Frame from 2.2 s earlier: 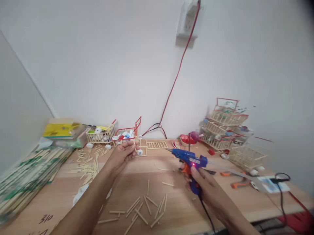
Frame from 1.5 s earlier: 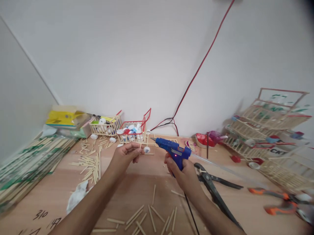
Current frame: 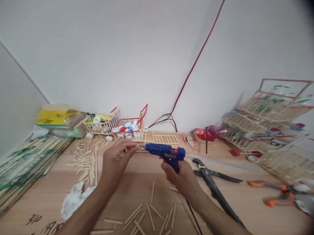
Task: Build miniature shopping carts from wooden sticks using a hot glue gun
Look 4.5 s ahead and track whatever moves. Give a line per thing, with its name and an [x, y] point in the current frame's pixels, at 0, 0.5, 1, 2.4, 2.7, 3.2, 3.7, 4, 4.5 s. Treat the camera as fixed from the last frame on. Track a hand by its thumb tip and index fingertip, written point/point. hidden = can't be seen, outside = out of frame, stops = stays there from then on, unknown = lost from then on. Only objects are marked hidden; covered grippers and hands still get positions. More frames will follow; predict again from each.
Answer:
blue hot glue gun: [167, 153] [166, 153] hidden [164, 154] [163, 155] [164, 155] [165, 155] [161, 154] [268, 181]
short wooden stick: [136, 146] [136, 146] [136, 145] [130, 143] [130, 143] [130, 144] [131, 145] [125, 140] [129, 141]
left hand: [137, 147]/[138, 147] [137, 147]/[138, 147] [135, 146]/[135, 146] [130, 144]/[129, 146] [129, 143]/[129, 146] [130, 144]/[129, 147] [132, 144]/[132, 145] [125, 139]/[124, 141] [130, 140]/[127, 142]

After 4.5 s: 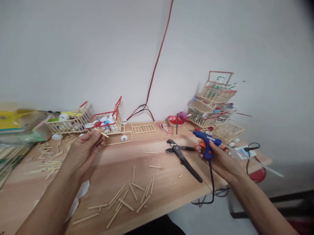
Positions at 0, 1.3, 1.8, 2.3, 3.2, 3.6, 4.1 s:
blue hot glue gun: [208, 142] [219, 152] stops
short wooden stick: [103, 133] [117, 142] [121, 145] [121, 145] [125, 147] [127, 145] [137, 131]
left hand: [104, 132]/[102, 135] [119, 140]/[116, 143] [121, 144]/[120, 145] [121, 144]/[120, 145] [125, 148]/[123, 149] [128, 149]/[123, 147] [118, 143]/[115, 138]
right hand: [205, 139]/[200, 141] [222, 154]/[224, 160] [224, 158]/[226, 168] [231, 156]/[237, 167] [125, 148]/[126, 151] [126, 149]/[126, 150] [137, 131]/[138, 132]

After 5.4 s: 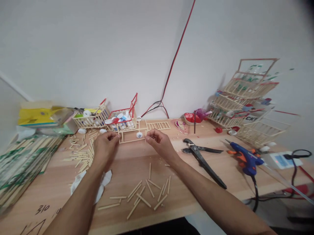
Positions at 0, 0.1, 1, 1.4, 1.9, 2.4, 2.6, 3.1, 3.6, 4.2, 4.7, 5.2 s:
short wooden stick: [146, 136] [146, 137] [138, 140] [137, 141] [137, 140] [138, 141] stops
rectangular wooden stick frame: [133, 135] [134, 135] [144, 138] [146, 138] stops
left hand: [119, 137]/[119, 139] [120, 136]/[120, 139] [137, 140]/[134, 143] [137, 140]/[133, 143] [138, 139]/[134, 143] [139, 140]/[135, 143] stops
right hand: [145, 137]/[147, 138] [145, 138]/[147, 139] [143, 140]/[143, 141] [144, 141]/[144, 142] [145, 140]/[145, 142] [144, 141]/[144, 142] [144, 141]/[144, 143] [144, 141]/[144, 143] [144, 141]/[144, 142] [144, 140]/[144, 142] [143, 142]/[144, 145] [142, 142]/[144, 146]

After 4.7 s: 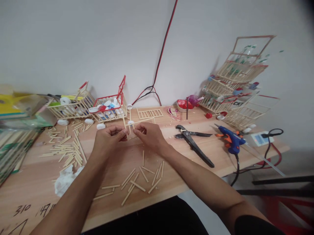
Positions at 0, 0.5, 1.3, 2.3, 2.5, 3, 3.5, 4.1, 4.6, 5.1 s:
short wooden stick: [130, 130] [130, 131] [129, 128] [129, 128] [131, 128] [130, 130] [131, 129] [118, 126] stops
rectangular wooden stick frame: [139, 126] [140, 127] [136, 126] [135, 126] [138, 127] [140, 127] [140, 127] [128, 123] [125, 124] [124, 124]
left hand: [129, 130]/[126, 131] [129, 130]/[127, 132] [125, 128]/[122, 130] [123, 128]/[121, 128] [127, 129]/[124, 129] [128, 130]/[126, 132] [128, 130]/[127, 131] [114, 126]/[110, 126] unknown
right hand: [134, 131]/[136, 133] [133, 131]/[135, 135] [142, 122]/[141, 127] [138, 125]/[137, 129] [134, 129]/[134, 130] [133, 131]/[135, 135] [133, 131]/[134, 135] [151, 117]/[150, 117] [147, 121]/[147, 121] [151, 120]/[149, 121]

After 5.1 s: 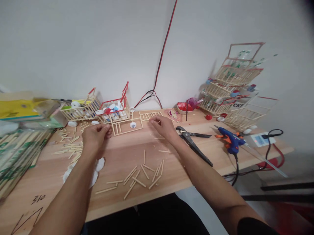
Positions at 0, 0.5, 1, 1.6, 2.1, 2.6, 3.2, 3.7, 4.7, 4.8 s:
short wooden stick: [145, 157] [145, 156] [144, 143] [124, 127] [123, 128] [123, 127] [124, 127] [130, 130] [145, 136] [139, 137]
left hand: [111, 125]/[111, 129] [115, 120]/[118, 129] [143, 136]/[143, 133] [98, 118]/[98, 115] [100, 119]/[100, 116] [101, 119]/[102, 117] [102, 119]/[103, 117] [127, 129]/[128, 132] [140, 135]/[140, 133] [140, 135]/[139, 133]
right hand: [152, 121]/[150, 123] [148, 155]/[148, 156] [143, 141]/[145, 143] [125, 126]/[126, 130] [125, 126]/[125, 130] [125, 126]/[125, 130] [125, 126]/[125, 130] [146, 148]/[145, 151] [146, 137]/[147, 140] [140, 136]/[142, 140]

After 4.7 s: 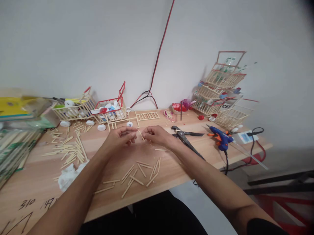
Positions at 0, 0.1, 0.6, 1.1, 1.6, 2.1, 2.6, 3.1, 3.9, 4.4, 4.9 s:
blue hot glue gun: [222, 137] [222, 137] [222, 137] [222, 137] [222, 137] [222, 137] [222, 137] [222, 137] [222, 136] [234, 122] [157, 109]
short wooden stick: [141, 135] [135, 136] [124, 127] [120, 128] [119, 127] [119, 127] [119, 127] [125, 124] [129, 126] [128, 127] [125, 125]
left hand: [136, 134]/[137, 132] [136, 134]/[136, 132] [115, 123]/[116, 119] [101, 119]/[102, 115] [101, 119]/[103, 115] [103, 120]/[104, 116] [104, 120]/[105, 116] [127, 128]/[125, 123] [131, 127]/[130, 128] [131, 128]/[129, 128] [128, 126]/[128, 128]
right hand: [143, 136]/[143, 139] [137, 135]/[138, 139] [124, 128]/[126, 129] [122, 126]/[121, 129] [122, 127]/[121, 129] [122, 127]/[121, 129] [122, 126]/[121, 128] [126, 124]/[125, 127] [217, 137]/[225, 149] [224, 132]/[222, 135] [156, 118]/[152, 119]

